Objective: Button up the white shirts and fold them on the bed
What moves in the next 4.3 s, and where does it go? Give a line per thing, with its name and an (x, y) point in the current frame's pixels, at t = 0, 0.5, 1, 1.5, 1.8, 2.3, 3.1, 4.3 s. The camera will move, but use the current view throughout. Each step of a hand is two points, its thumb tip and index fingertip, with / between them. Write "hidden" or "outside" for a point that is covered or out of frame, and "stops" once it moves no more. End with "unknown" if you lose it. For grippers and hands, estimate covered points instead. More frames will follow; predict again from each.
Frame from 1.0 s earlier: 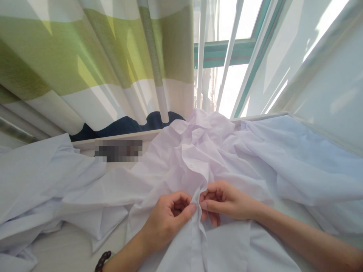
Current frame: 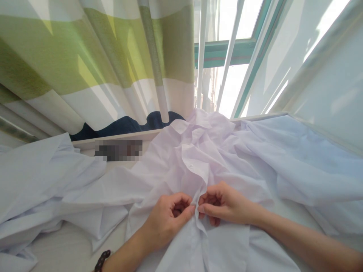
left hand: (197, 208)/(195, 216) (196, 210)/(196, 216) (197, 213)/(195, 217) (197, 210)/(196, 217) (198, 210)/(197, 218) (194, 206)/(194, 208) (189, 205)/(195, 209) (193, 210)/(195, 216)

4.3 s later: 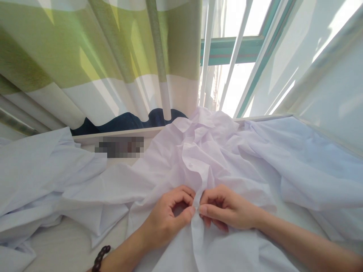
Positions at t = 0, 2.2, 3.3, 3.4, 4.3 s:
white button-up shirt: (201, 192) (194, 184) (200, 185) (201, 183) (193, 185)
left hand: (195, 210)/(197, 216) (174, 132)/(172, 133) unknown
right hand: (199, 210)/(207, 221) (207, 130)/(204, 131) (218, 141)/(204, 132) (214, 124)/(211, 122) (211, 111)/(212, 99)

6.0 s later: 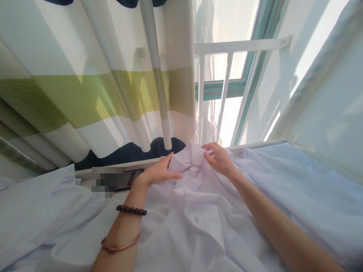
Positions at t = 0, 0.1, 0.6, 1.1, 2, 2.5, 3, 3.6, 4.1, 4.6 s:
right hand: (205, 154)/(201, 150) (206, 152)/(202, 150) (209, 159)/(202, 155) (215, 145)/(219, 153) (218, 133)/(226, 156) (215, 146)/(219, 155) (210, 157)/(210, 156) (213, 135)/(223, 149) (225, 124)/(221, 139) (228, 129)/(220, 144)

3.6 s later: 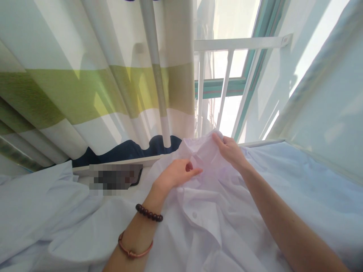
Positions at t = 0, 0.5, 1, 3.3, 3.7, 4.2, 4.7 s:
white button-up shirt: (197, 222) (199, 222) (199, 222) (198, 246) (202, 242) (200, 236) (198, 239)
left hand: (201, 168)/(192, 172) (195, 153)/(194, 156) unknown
right hand: (211, 133)/(221, 147) (224, 122)/(220, 137) (226, 126)/(218, 142) (228, 251)/(214, 236) (220, 152)/(217, 150) (215, 143)/(216, 134) (210, 181)/(210, 168)

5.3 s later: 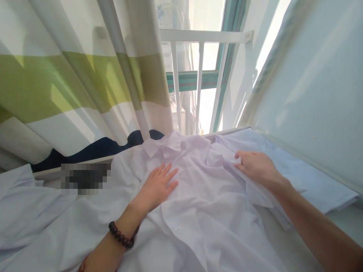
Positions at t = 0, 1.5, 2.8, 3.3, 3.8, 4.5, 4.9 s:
white button-up shirt: (181, 215) (179, 210) (187, 219) (187, 226) (193, 228) (184, 215) (183, 220)
left hand: (175, 180)/(177, 169) (137, 149)/(136, 147) outside outside outside (69, 243)/(59, 230) outside
right hand: (237, 162)/(237, 160) (204, 142)/(204, 140) (192, 206)/(192, 197) (193, 214)/(195, 214) (201, 230)/(205, 226) (163, 209)/(154, 199) (132, 221)/(128, 202)

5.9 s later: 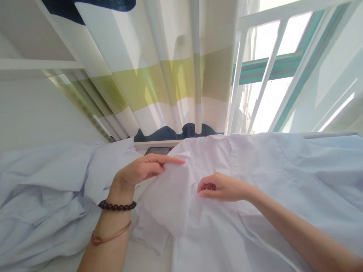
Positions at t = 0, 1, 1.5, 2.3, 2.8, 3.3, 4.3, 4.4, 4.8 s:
white button-up shirt: (238, 210) (240, 212) (239, 209) (236, 205) (232, 204) (226, 198) (221, 192) (221, 191) (219, 188)
right hand: (203, 195)/(201, 198) (204, 181)/(204, 183) (195, 216)/(195, 173) (275, 216)/(250, 207) (294, 204)/(269, 195) unknown

